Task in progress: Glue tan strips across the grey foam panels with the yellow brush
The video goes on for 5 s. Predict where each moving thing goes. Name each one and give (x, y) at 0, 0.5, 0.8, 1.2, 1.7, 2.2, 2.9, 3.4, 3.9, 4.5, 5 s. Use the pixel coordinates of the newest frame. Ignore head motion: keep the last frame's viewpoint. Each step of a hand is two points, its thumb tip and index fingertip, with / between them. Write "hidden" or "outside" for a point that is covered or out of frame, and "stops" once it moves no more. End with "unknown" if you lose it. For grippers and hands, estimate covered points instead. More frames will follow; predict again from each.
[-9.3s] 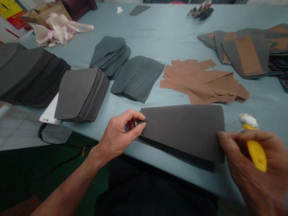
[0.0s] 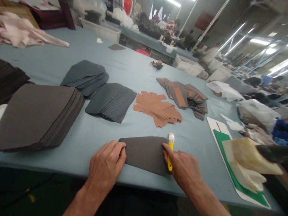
yellow glue brush: (171, 152) (170, 151) (171, 149) (179, 147) (162, 147) (168, 147) (164, 149) (160, 149) (159, 148) stops
left hand: (121, 148)/(125, 147) (122, 148)/(124, 148) (123, 147)/(125, 147) (146, 153)/(149, 142) (149, 154)/(152, 140) (151, 154)/(151, 140) (153, 155)/(152, 140) (148, 158)/(144, 139) (140, 156)/(137, 138) (136, 158)/(132, 138) (136, 158)/(132, 138)
right hand: (168, 153)/(164, 146) (172, 157)/(164, 145) (172, 158)/(165, 144) (171, 150)/(167, 142) (155, 152)/(153, 145) (157, 154)/(158, 146) (157, 155)/(154, 147) (153, 154)/(149, 150) (153, 152)/(149, 148) stops

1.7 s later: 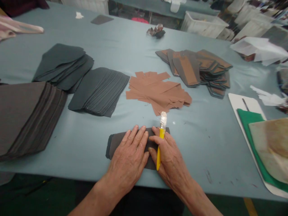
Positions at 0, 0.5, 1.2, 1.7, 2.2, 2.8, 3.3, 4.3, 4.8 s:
yellow glue brush: (161, 140) (169, 140) (163, 144) (159, 143) (158, 142) (156, 142) (155, 142) (155, 140) (157, 141)
left hand: (146, 150)/(149, 133) (147, 150)/(148, 133) (150, 151)/(148, 133) (144, 155)/(139, 133) (134, 154)/(130, 133) (131, 154)/(124, 134) (132, 154)/(124, 133) (106, 154)/(97, 135) (103, 153)/(102, 139)
right hand: (153, 147)/(149, 140) (156, 148)/(157, 139) (155, 151)/(150, 142) (151, 148)/(146, 144) (151, 146)/(145, 142) (151, 145)/(144, 141) stops

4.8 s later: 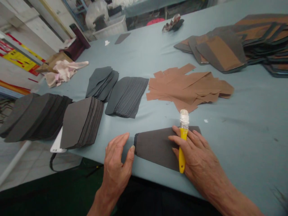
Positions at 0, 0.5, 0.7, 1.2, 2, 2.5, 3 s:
yellow glue brush: (183, 141) (192, 151) (165, 153) (156, 145) (157, 142) (155, 141) (230, 153)
left hand: (131, 148)/(129, 136) (180, 182)/(176, 158) (185, 182)/(179, 157) (184, 176)/(178, 150) (181, 173)/(171, 146) (186, 182)/(174, 147) (185, 182)/(175, 152)
right hand: (176, 146)/(169, 139) (224, 169)/(196, 152) (165, 142)/(160, 151) (146, 137)/(150, 149) (148, 134)/(153, 141) (147, 134)/(149, 141) (229, 133)/(211, 144)

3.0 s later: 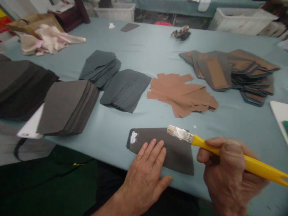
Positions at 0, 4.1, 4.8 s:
yellow glue brush: (220, 152) (170, 145) (154, 133)
tan strip: hidden (147, 154) (149, 147)
left hand: (171, 176)/(166, 150) (143, 156)/(157, 158) (127, 165)/(133, 161)
right hand: (224, 136)/(205, 144) (148, 156)/(156, 152) (146, 138)/(145, 141)

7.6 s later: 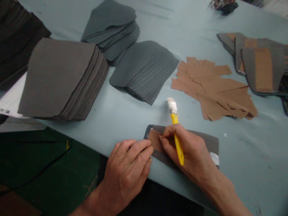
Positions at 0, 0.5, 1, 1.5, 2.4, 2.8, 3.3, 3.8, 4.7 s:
yellow glue brush: (176, 131) (175, 130) (173, 128) (173, 127) (206, 136) (242, 149) (249, 159) (248, 162) (244, 155)
tan strip: (180, 152) (182, 155) (187, 156) (187, 154) (186, 150) (190, 150) (190, 149) (188, 148) (188, 147)
left hand: (147, 154)/(154, 149) (149, 153)/(155, 148) (150, 145)/(158, 140) (151, 144)/(159, 140) (150, 145)/(160, 136) (150, 144)/(162, 135) (146, 142)/(163, 133) (145, 143)/(165, 133) (146, 143)/(169, 134)
right hand: (165, 139)/(167, 142) (164, 137)/(165, 141) (162, 137)/(164, 139) (161, 136)/(163, 135) (189, 142)/(191, 142) (222, 148)/(224, 152) (229, 158)/(233, 161) (227, 160)/(232, 164) (224, 156)/(227, 160)

